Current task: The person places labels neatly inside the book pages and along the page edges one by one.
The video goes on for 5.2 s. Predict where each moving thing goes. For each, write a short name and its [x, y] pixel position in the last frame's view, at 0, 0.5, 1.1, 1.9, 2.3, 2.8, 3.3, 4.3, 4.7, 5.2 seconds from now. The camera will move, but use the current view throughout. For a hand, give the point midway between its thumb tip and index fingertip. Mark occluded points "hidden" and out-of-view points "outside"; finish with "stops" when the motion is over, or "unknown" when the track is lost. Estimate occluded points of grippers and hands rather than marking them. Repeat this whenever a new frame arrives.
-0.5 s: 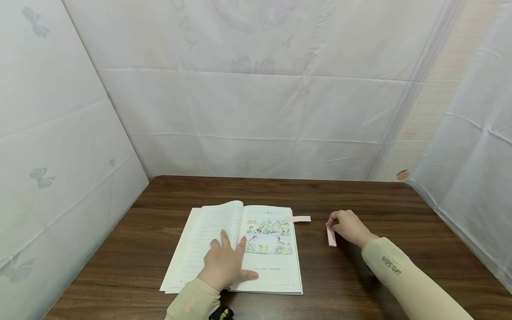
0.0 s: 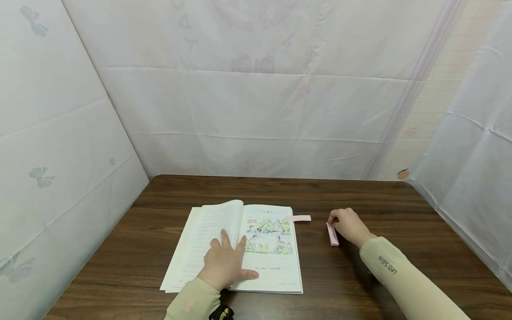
pink sticky label: hidden hidden hidden hidden hidden hidden [329, 218] [328, 216] [324, 217] [313, 223]
right hand: [326, 227] [326, 224] [325, 225] [323, 226] [323, 224] [324, 223] [324, 222] [321, 220] [316, 216] [306, 225]

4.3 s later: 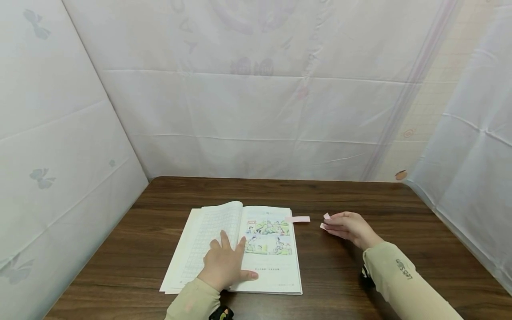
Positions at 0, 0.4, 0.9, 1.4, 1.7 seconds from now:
pink sticky label: [327, 217] [323, 218] [312, 224] [307, 225] hidden
right hand: [320, 221] [315, 217] [305, 226] [300, 226] unknown

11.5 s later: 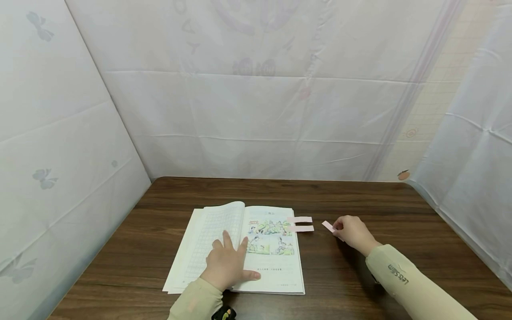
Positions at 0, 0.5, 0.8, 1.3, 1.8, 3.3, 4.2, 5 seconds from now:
right hand: [328, 233] [328, 232] [328, 231] [326, 230] [324, 231] [320, 224] stops

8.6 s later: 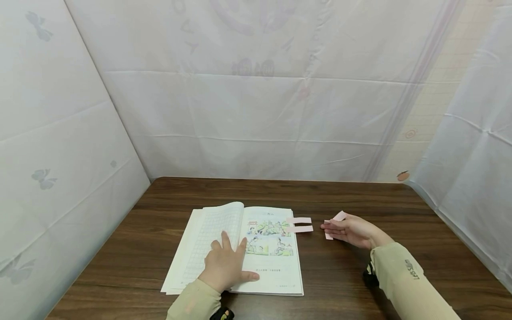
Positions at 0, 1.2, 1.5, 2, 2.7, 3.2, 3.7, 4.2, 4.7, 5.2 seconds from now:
pink sticky label: [338, 217] [334, 218] [329, 218] [323, 224] [314, 226] [312, 228] [317, 231] [320, 232] stops
right hand: [321, 223] [318, 224] [316, 226] [309, 233] [304, 229] [305, 223] stops

